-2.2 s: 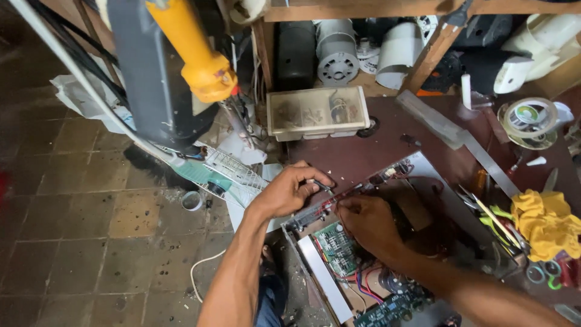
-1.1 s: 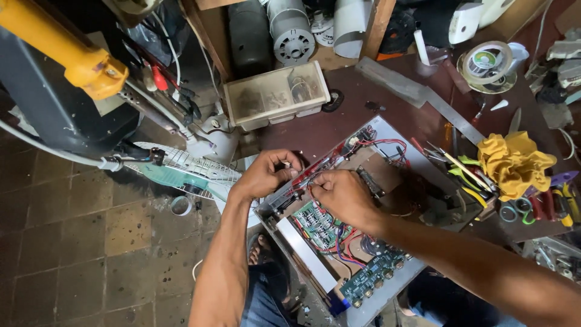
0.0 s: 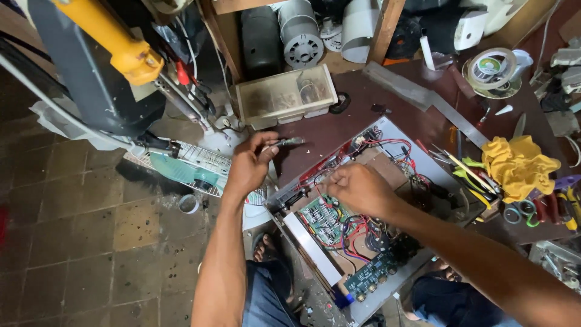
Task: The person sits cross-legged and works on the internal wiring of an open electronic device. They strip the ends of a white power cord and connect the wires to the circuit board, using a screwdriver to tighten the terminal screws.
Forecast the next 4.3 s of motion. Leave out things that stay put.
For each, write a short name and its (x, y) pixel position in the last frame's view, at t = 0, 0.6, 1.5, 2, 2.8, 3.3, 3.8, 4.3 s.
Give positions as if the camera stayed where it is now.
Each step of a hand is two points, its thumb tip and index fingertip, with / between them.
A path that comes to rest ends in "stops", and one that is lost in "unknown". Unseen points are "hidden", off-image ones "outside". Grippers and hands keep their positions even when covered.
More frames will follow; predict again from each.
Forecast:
white power cord: (272, 144) (267, 159) outside outside outside outside (293, 314) (279, 159)
left hand: (276, 157)/(276, 143) (264, 163)/(271, 154) outside outside outside outside (311, 281)/(312, 278) (273, 167)/(278, 160)
right hand: (327, 191)/(326, 186) (325, 200)/(324, 172) outside outside outside outside (387, 287)/(383, 271) (410, 224)/(409, 215)

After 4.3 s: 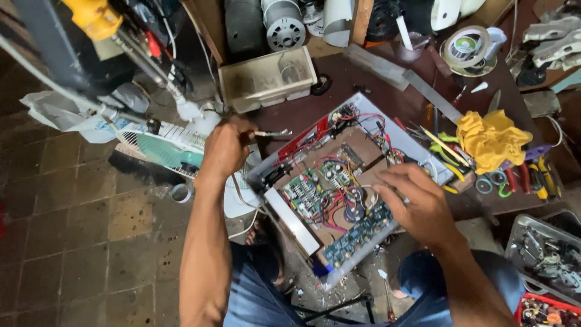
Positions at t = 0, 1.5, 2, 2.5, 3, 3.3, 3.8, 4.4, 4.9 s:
white power cord: (258, 134) (274, 148) (273, 145) (273, 143) (272, 141) (275, 145) (275, 144) (282, 147) (304, 158)
left hand: (252, 141)/(257, 135) (272, 152)/(287, 147) (270, 153)/(290, 146) (271, 152)/(289, 147) (284, 149)/(284, 148) (285, 149)/(287, 148) (286, 148)/(295, 138) (288, 148)/(295, 145) (280, 152)/(288, 151)
right hand: (376, 186)/(374, 177) (385, 187)/(384, 181) (385, 187)/(383, 180) (375, 186)/(374, 181) (312, 167)/(312, 164) (296, 165)/(301, 163) (295, 163)/(299, 170) (304, 174)/(314, 181) (337, 174)/(352, 184)

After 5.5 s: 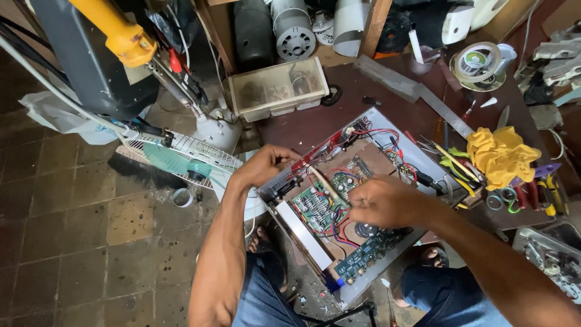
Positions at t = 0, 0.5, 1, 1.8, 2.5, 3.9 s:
white power cord: (318, 176) (327, 171) (332, 166) (344, 175) (362, 181) (343, 180)
left hand: (294, 164)/(306, 163) (287, 164)/(295, 164) (276, 169)/(297, 164) (291, 164)/(303, 159) (295, 167)/(308, 167) (404, 202)/(411, 204)
right hand: (349, 213)/(374, 212) (377, 203)/(396, 221) (393, 194)/(414, 205) (421, 140)/(421, 159) (454, 151)/(447, 168) (434, 202)/(434, 185)

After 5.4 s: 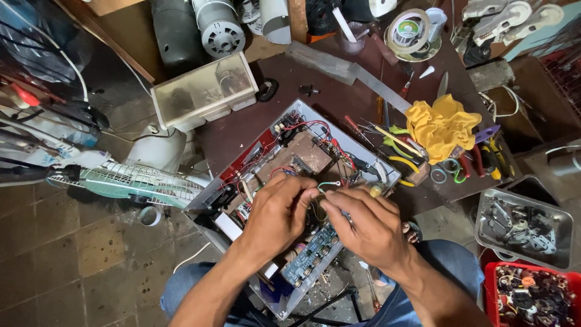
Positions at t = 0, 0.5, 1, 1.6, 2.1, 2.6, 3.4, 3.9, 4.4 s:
white power cord: (247, 190) (249, 189) (249, 190) (250, 192) (250, 191) (249, 191) (310, 191) (311, 195) (313, 199)
left hand: (318, 193)/(317, 194) (323, 202)/(322, 203) (309, 194)/(314, 204) (325, 216)/(325, 220) (318, 209)/(316, 215) (312, 196)/(315, 201) (307, 195)/(303, 168) (312, 201)/(297, 193) (312, 205)/(297, 218)
right hand: (324, 199)/(323, 196) (336, 194)/(338, 180) (336, 213)/(331, 209) (336, 212)/(331, 207) (338, 208)/(329, 211) (342, 205)/(336, 186) (343, 201)/(339, 199) (334, 221)/(336, 221) (347, 207)/(349, 203)

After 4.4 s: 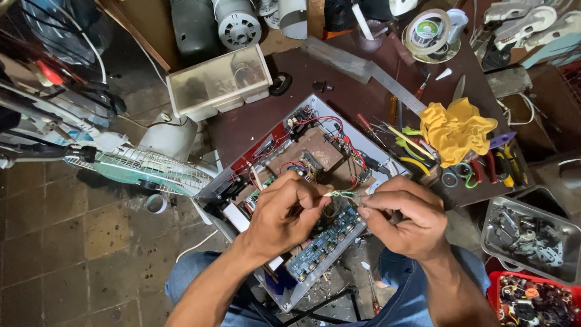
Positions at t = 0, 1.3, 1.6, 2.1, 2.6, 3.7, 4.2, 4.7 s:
white power cord: (326, 195) (324, 190) (324, 190) (325, 193) (332, 205) (239, 160) (233, 160) (221, 139)
left hand: (324, 201)/(309, 213) (320, 194)/(298, 199) (326, 194)/(302, 203) (329, 195)/(306, 203) (324, 209)/(318, 208) (213, 136)/(213, 130) (232, 167)/(235, 160) (215, 135)/(216, 129)
right hand: (360, 205)/(362, 202) (335, 228)/(343, 221) (366, 220)/(366, 219) (358, 201)/(359, 186) (337, 207)/(337, 203) (288, 200)/(286, 194) (268, 191)/(265, 188) (257, 189)/(252, 187)

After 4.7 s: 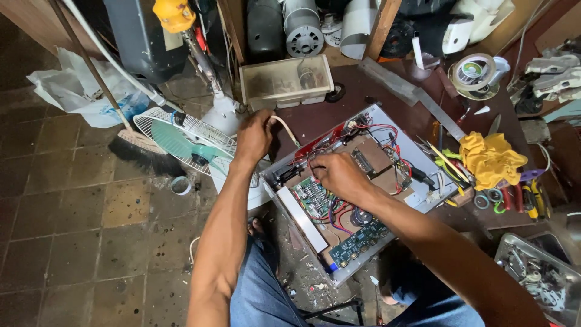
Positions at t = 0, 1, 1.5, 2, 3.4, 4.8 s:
white power cord: (286, 128) (253, 153) (297, 289) (294, 321) (289, 307) (288, 293)
left hand: (276, 125)/(277, 120) (276, 162)/(284, 170) (302, 317)/(276, 325) outside (284, 309)/(304, 308) (280, 304)/(303, 304)
right hand: (314, 177)/(309, 174) (363, 204)/(358, 195) (328, 253)/(317, 216) (335, 290)/(335, 281) (327, 286)/(331, 272) (332, 291)/(331, 267)

